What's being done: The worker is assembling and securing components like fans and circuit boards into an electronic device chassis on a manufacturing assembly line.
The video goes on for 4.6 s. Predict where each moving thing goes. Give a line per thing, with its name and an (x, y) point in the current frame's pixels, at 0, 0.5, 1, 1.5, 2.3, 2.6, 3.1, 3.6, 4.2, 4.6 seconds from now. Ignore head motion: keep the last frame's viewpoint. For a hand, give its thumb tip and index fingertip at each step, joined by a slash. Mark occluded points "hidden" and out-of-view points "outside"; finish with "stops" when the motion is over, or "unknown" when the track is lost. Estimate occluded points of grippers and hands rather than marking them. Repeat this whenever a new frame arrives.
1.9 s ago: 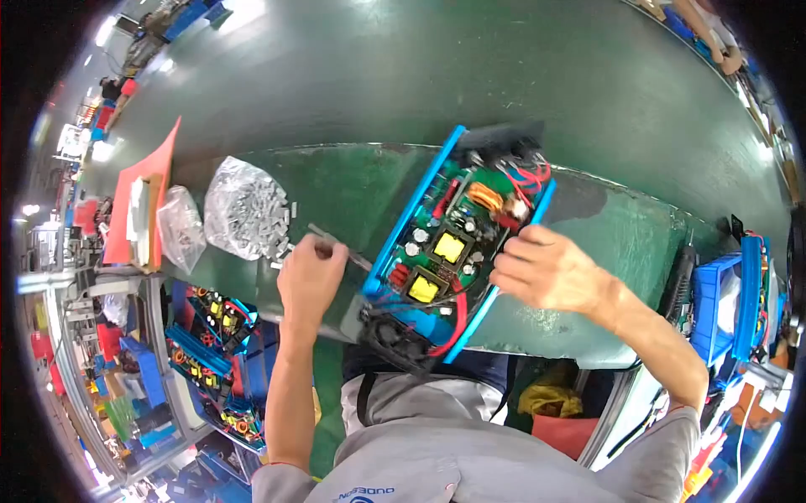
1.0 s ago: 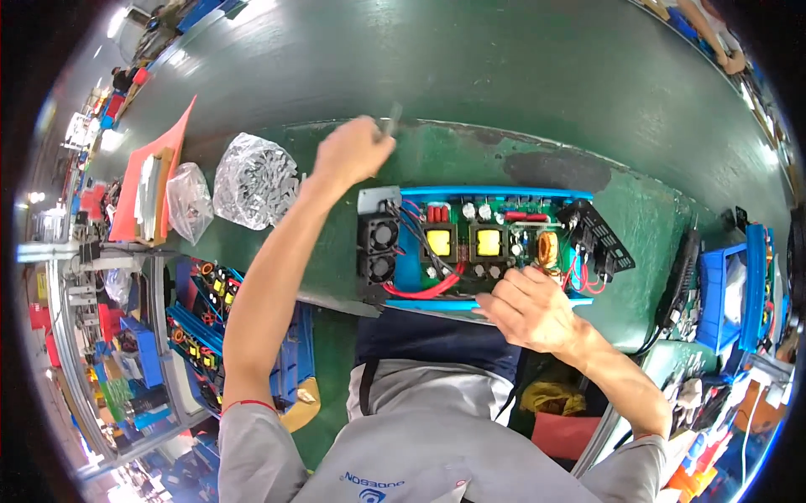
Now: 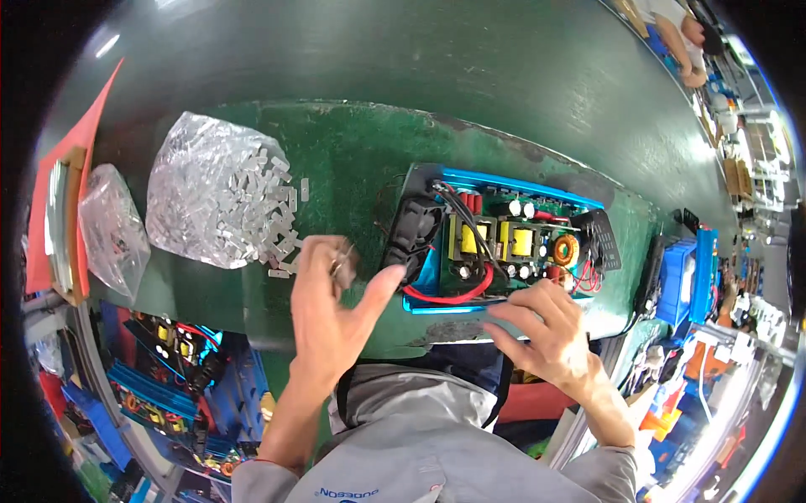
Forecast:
metal tweezers: (340, 267) (369, 281) (398, 295) (427, 390) (404, 267) (317, 271) (347, 317) (272, 313) (508, 287) (513, 294)
black dual-fan end panel: (411, 233) (424, 228) (439, 222) (497, 299) (419, 220) (427, 226) stops
left hand: (393, 270)/(346, 264) (505, 226)/(505, 205) (426, 265)/(402, 273) (437, 327)/(414, 350) (415, 265)/(383, 285) (295, 299)/(299, 278) (348, 323)/(343, 315) (293, 308)/(294, 293) (517, 300)/(514, 279) (527, 308)/(519, 291)
right hand: (489, 329)/(495, 312) (476, 320)/(474, 303) (511, 301)/(525, 275) (458, 245)/(400, 156) (538, 260)/(545, 236) (520, 326)/(533, 309) (270, 206)/(261, 200) (312, 301)/(310, 287) (534, 327)/(527, 316) (535, 324)/(538, 307)

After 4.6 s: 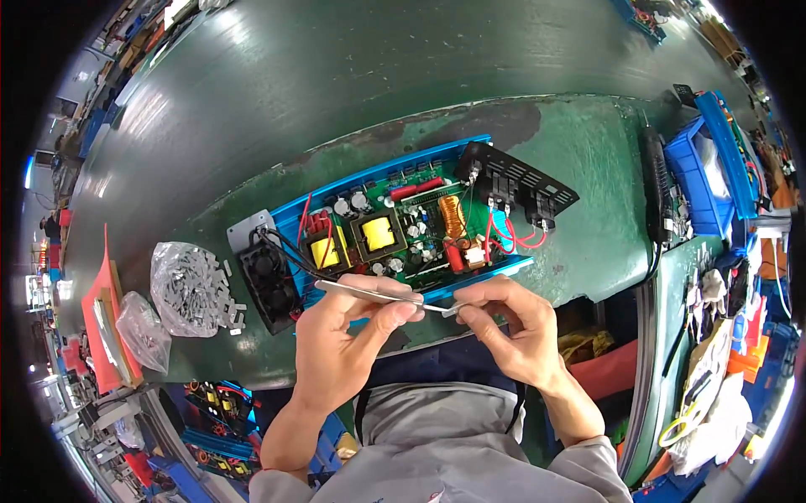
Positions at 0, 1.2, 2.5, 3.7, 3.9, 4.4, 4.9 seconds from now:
metal tweezers: (378, 296) (367, 324) (343, 282) (370, 319) (369, 323) (350, 322) (372, 186)
black electric screwdriver: (657, 189) (657, 189) (455, 366) (472, 377) (468, 374) (464, 371) (432, 371)
small metal clamp plate: (452, 309) (419, 274) (384, 267) hidden hidden hidden hidden
left hand: (401, 306)/(394, 288) (389, 305)/(384, 295) (362, 272)/(354, 255) (388, 307)/(382, 290) (390, 310)/(385, 287) (376, 307)/(371, 294) (381, 160)/(391, 131)
right hand: (463, 315)/(456, 294) (636, 236)/(655, 220) (451, 419)/(465, 383) (513, 376)/(456, 420) (511, 380)/(454, 408) (474, 422)/(453, 400) (451, 435)/(440, 410)

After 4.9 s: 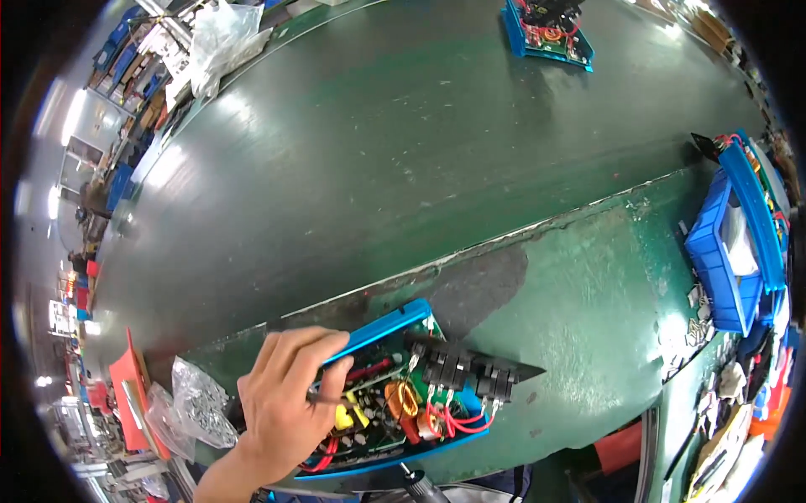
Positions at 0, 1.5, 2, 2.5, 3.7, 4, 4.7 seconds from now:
blue chassis with circuit board: (382, 400) (379, 399) (377, 396) (380, 396) (374, 398) (373, 388) (353, 401)
metal tweezers: (327, 401) (333, 461) (336, 459) (335, 464) (369, 494) (371, 490) hidden
black electric screwdriver: (426, 489) (435, 493) (427, 493) (430, 494) outside (467, 502) (552, 357)
black dual-fan end panel: (257, 425) (257, 425) (257, 425) (257, 425) (257, 425) (257, 425) (284, 424)
left hand: (339, 361)/(340, 341) (345, 437)/(342, 423) (345, 433)/(344, 418) (349, 435)/(347, 419) (379, 468)/(377, 456) (379, 465)/(377, 454) (281, 450)/(259, 435)
right hand: outside outside outside outside outside (497, 502)/outside (504, 140)/(519, 138)

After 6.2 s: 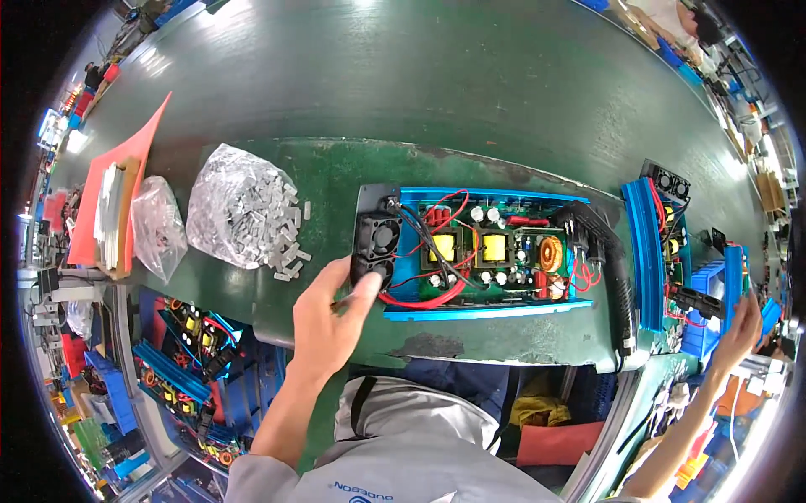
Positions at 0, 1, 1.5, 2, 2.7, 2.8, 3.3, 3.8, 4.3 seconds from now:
metal tweezers: (343, 302) (391, 320) (302, 330) stops
black electric screwdriver: (617, 283) (617, 283) (617, 283) (617, 283) (617, 283) (617, 283) (486, 384) (433, 379) (445, 392)
black dual-fan end panel: (375, 241) (473, 178) (434, 247) (474, 181) (426, 248) stops
left hand: (364, 279)/(357, 259) (419, 319)/(412, 307) (348, 297)/(345, 278) (286, 248)/(283, 244) (425, 295)/(421, 287) (421, 292)/(418, 286) (398, 268)/(399, 256) (393, 265)/(390, 248) (395, 278)/(394, 270)
right hand: (738, 303)/(743, 291) (513, 226)/(519, 226) (493, 284)/(502, 255) (513, 225)/(520, 233) (615, 332)/(634, 321) (609, 335)/(635, 320) (464, 433)/(480, 409) (429, 423)/(450, 391) (480, 393)/(418, 410)

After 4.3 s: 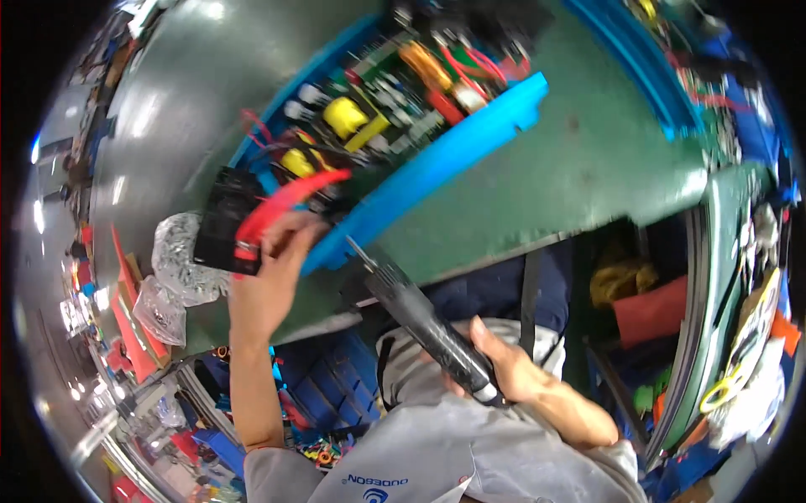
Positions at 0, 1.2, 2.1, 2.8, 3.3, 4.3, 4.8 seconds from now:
black electric screwdriver: (431, 329) (446, 336) (474, 304) (461, 292) (482, 307) (484, 305) (526, 293)
left hand: (303, 235)/(305, 226) (322, 299)/(325, 239) (178, 252)/(176, 250) (342, 185)/(338, 174) (367, 208)/(365, 193) (382, 225)/(382, 180) (228, 266)/(221, 255)
right hand: (474, 316)/(421, 357) (488, 330)/(438, 366) (514, 336)/(493, 313) (506, 318)/(479, 303) (528, 302)/(468, 334) (534, 302)/(474, 334) (564, 308)/(520, 303)

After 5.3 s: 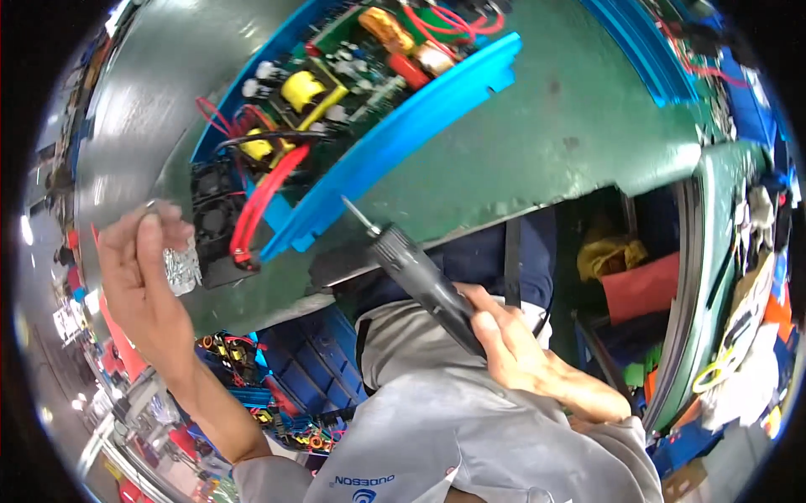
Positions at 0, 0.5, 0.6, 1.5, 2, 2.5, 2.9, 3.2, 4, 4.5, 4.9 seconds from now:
blue chassis with circuit board: (340, 113) (340, 113) (340, 113) (331, 104) (336, 107) (284, 80) (343, 109) (390, 79) (450, 76) (441, 91) (377, 145)
black electric screwdriver: (426, 287) (418, 277) (415, 284) (422, 299) (419, 297) (460, 292) (607, 183) (620, 52) hidden hidden hidden
black dual-fan end panel: (220, 220) (220, 220) (220, 220) (220, 220) (220, 220) (240, 217) (252, 215) (397, 224) (653, 134) (633, 111) (519, 41)
black vented socket end panel: outside outside outside outside outside outside outside outside (342, 52) (310, 41) (229, 90)
small metal clamp plate: (151, 204) (315, 177) hidden hidden hidden hidden hidden hidden hidden hidden hidden
left hand: (148, 225)/(152, 207) (278, 187)/(277, 171) (285, 177)/(276, 166) (307, 232)/(311, 197) (327, 242)/(319, 203) (267, 128)/(265, 114) (299, 51)/(267, 84) (310, 54)/(296, 116) (297, 41)/(274, 58) (281, 78)/(241, 45) (215, 158)/(166, 104)
right hand: (471, 317)/(453, 288) (459, 306)/(438, 283) (457, 309)/(434, 293) (490, 302)/(437, 333) (481, 310)/(442, 326) (536, 306)/(483, 310) (596, 247)/(612, 206) (633, 117)/(642, 82) (486, 201)/(478, 152) (472, 189)/(452, 166) (442, 222)/(412, 208)

